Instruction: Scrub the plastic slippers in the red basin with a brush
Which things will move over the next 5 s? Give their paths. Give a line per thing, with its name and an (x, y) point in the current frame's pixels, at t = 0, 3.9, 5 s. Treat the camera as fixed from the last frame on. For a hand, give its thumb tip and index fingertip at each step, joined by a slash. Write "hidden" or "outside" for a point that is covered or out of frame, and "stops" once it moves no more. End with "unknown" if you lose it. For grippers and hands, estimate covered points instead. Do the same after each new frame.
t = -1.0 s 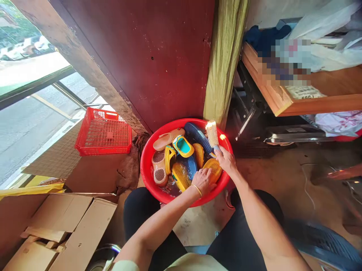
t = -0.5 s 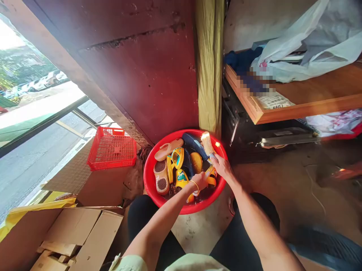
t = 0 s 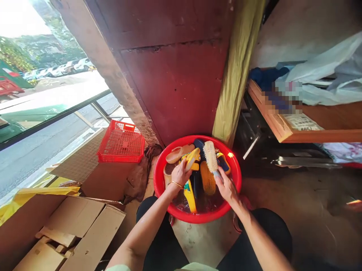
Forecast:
scrub brush with blue handle: hidden (195, 176) (203, 163)
yellow child's slipper: (191, 158) (170, 161) (178, 184)
left hand: (190, 171)/(187, 159) (189, 165)/(193, 164) (198, 174)/(198, 176)

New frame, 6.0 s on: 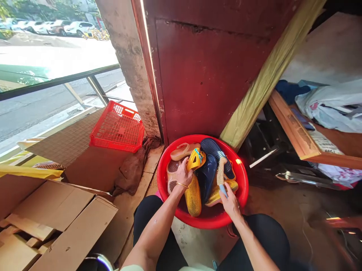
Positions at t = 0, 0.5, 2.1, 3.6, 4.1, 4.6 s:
scrub brush with blue handle: (221, 173) (201, 183) (230, 161) (207, 173) (204, 178) (203, 172)
yellow clog with teal insole: (196, 159) (199, 158) (211, 169) (214, 183) stops
yellow child's slipper: (193, 196) (193, 196) (193, 196) (193, 194) (198, 190) (189, 191)
left hand: (191, 172)/(188, 158) (196, 164)/(194, 160) (209, 170)/(210, 166) (194, 187)/(194, 175) (197, 199)/(197, 180) (186, 194)/(193, 180)
right hand: (222, 191)/(224, 183) (209, 202)/(205, 190) (227, 180)/(229, 170) (213, 196)/(212, 184) (216, 198)/(214, 185) (212, 191)/(212, 179)

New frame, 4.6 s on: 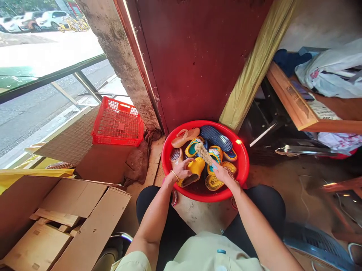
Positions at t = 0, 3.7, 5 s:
scrub brush with blue handle: (204, 154) hidden (220, 158)
yellow child's slipper: (192, 171) (205, 144) (231, 158)
beige plastic sandal: (176, 158) (176, 158) (182, 171)
left hand: (190, 174)/(195, 162) (201, 158)/(199, 144) (184, 158)/(173, 152)

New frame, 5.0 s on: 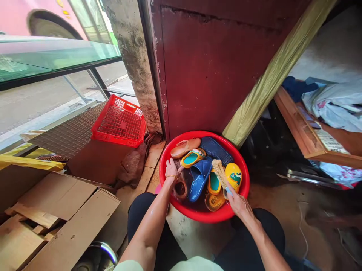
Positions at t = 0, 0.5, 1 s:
beige plastic sandal: (180, 184) (186, 179) (198, 165)
left hand: (183, 169)/(173, 161) (190, 171)/(185, 157) (200, 172)/(193, 151)
right hand: (229, 194)/(227, 183) (229, 195)/(228, 182) (222, 194)/(222, 180)

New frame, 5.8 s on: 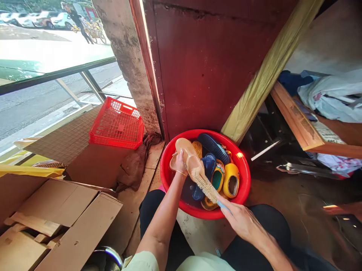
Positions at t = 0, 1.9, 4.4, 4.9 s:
scrub brush with blue handle: (205, 185) (223, 153) (204, 191) (200, 172)
beige plastic sandal: (189, 158) (201, 162) (234, 162) (234, 162)
beige plastic sandal: (174, 162) (174, 162) hidden (196, 172)
left hand: (182, 149)/(187, 150) (200, 154)/(204, 151) unknown
right hand: (223, 206)/(215, 192) (215, 176)/(218, 168) (214, 210)/(208, 205) (203, 182)/(199, 183)

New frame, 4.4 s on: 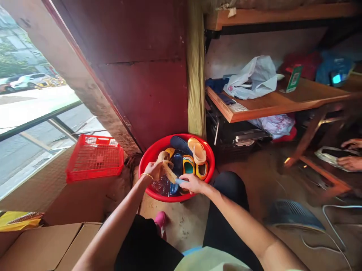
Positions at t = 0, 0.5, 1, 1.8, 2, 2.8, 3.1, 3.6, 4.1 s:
scrub brush with blue handle: (170, 175) (171, 165) (170, 168) (169, 162) (166, 157) (165, 158) (162, 167) (170, 148) (173, 148)
beige plastic sandal: hidden (164, 165) (164, 166) (163, 166) (164, 172) (164, 158) (156, 156) (161, 158) (161, 161)
right hand: (180, 185)/(177, 185) (175, 172)/(173, 174) (175, 175)/(173, 177) (184, 170)/(179, 167) (179, 168)/(174, 163) (177, 170)/(173, 165) (179, 177)/(173, 173) (179, 161)/(178, 156) (182, 162)/(180, 157)

